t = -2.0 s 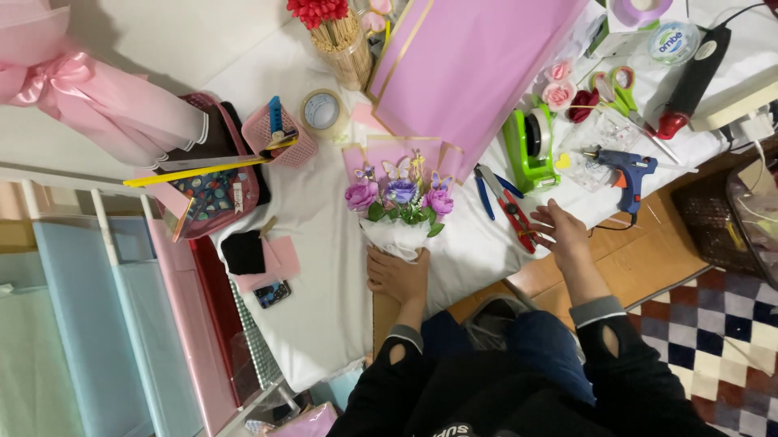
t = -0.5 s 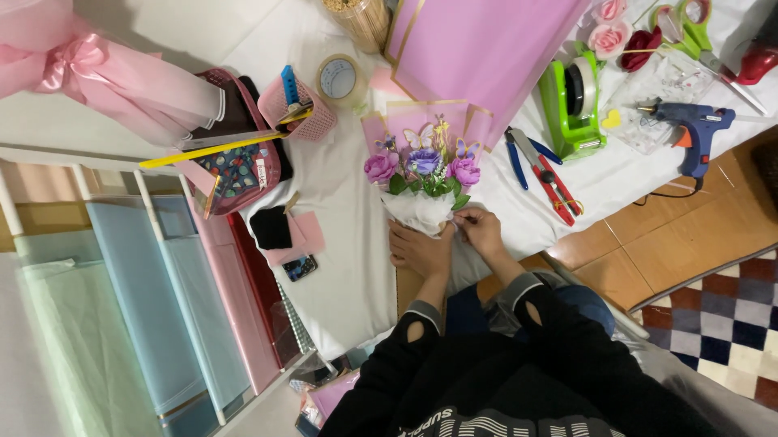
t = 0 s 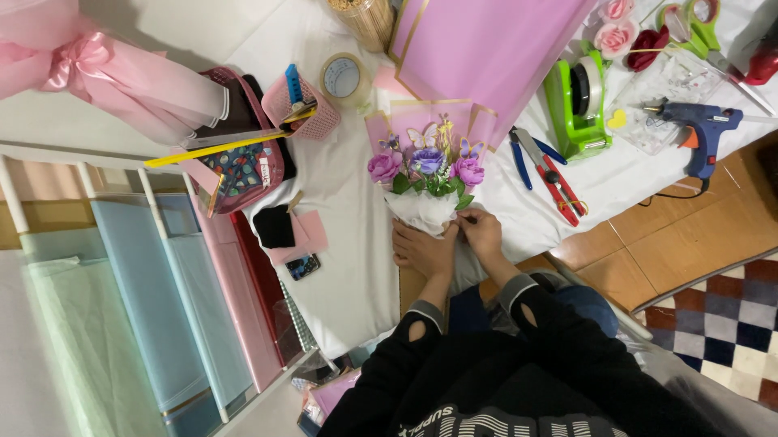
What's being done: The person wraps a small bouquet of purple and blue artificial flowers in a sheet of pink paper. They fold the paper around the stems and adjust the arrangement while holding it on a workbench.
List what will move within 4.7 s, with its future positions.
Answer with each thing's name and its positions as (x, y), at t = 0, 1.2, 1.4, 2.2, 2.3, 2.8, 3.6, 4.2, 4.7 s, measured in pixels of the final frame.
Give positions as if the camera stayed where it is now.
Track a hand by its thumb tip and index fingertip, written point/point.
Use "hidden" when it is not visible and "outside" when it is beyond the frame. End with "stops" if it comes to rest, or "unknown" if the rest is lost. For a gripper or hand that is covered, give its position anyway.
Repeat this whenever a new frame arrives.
right hand: (454, 217)/(457, 212) (453, 216)/(454, 216) (449, 221)/(448, 220) (474, 222)/(464, 215) (472, 223)/(465, 214) (432, 228)/(438, 214) (602, 128)/(602, 143) (570, 178)/(575, 181) (467, 225)/(464, 222)

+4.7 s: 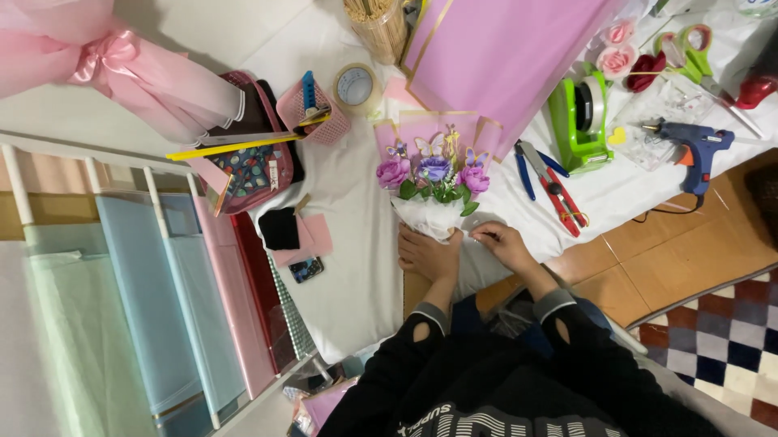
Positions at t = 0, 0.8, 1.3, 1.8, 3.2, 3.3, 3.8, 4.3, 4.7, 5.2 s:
purple and blue flower bouquet in pink paper: (432, 188) (431, 191) (432, 190) (431, 191) (429, 190) (427, 191) (447, 191) (431, 225) (428, 258) (434, 253)
left hand: (456, 236)/(398, 225) (467, 236)/(398, 227) (460, 234)/(397, 226) (461, 238)/(398, 227) (422, 234)/(402, 219) (424, 236)/(412, 218) (429, 248)/(413, 205) (379, 273)/(389, 234) (380, 305)/(390, 265) (387, 305)/(389, 262)
right hand: (473, 233)/(470, 230) (456, 224)/(461, 221) (457, 223)/(467, 220) (465, 229)/(457, 224) (423, 236)/(452, 222) (416, 235)/(446, 220) (435, 249)/(443, 218) (560, 143)/(501, 164) (471, 193)/(469, 179) (477, 193)/(477, 172)

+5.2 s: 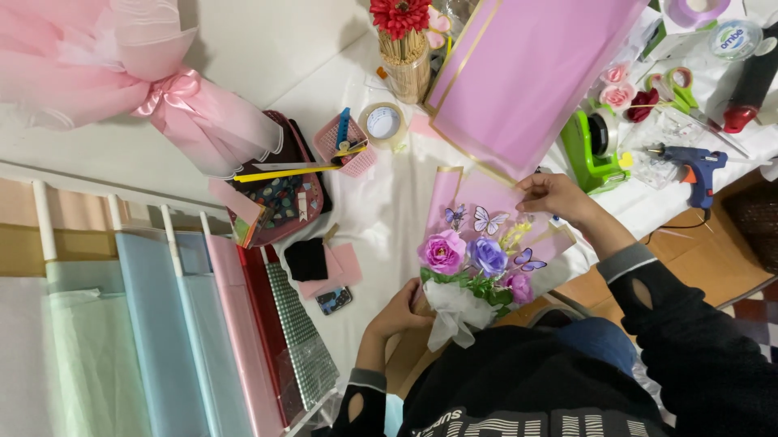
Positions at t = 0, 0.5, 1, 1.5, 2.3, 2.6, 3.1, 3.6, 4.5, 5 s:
purple and blue flower bouquet in pink paper: (480, 269) (481, 269) (479, 268) (471, 252) (509, 213) (508, 210) (505, 208) (507, 206) (508, 206) (499, 199)
left hand: (438, 325)/(434, 282) (438, 322)/(432, 289) (439, 322)/(429, 290) (432, 316)/(424, 273) (484, 289)/(469, 246) (482, 289)/(468, 245) (484, 287)/(467, 245) (486, 287)/(471, 246) (487, 279)/(468, 240) (486, 280)/(464, 233)
right hand: (518, 211)/(515, 192) (519, 209)/(519, 188) (515, 207)/(517, 199) (555, 152)/(554, 141) (515, 288)/(507, 261) (513, 281)/(506, 253) (515, 279)/(510, 248) (513, 280)/(508, 247) (620, 139)/(604, 121) (545, 102)/(554, 88)

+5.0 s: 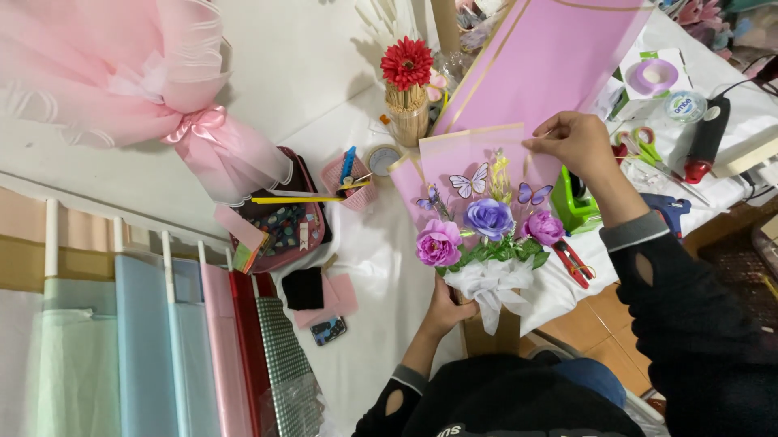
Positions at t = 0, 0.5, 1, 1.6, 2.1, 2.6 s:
purple and blue flower bouquet in pink paper: (489, 231) (495, 230) (479, 230) (467, 210) (492, 185) (496, 191)
left hand: (478, 308)/(457, 262) (484, 306)/(464, 264) (472, 298)/(457, 263) (465, 278)/(445, 249) (513, 304)/(472, 256) (444, 254)/(412, 224)
right hand: (528, 146)/(535, 135) (539, 168)/(547, 144) (561, 118)/(566, 120) (510, 306)/(503, 297) (474, 278)/(500, 239) (513, 241)/(513, 232)

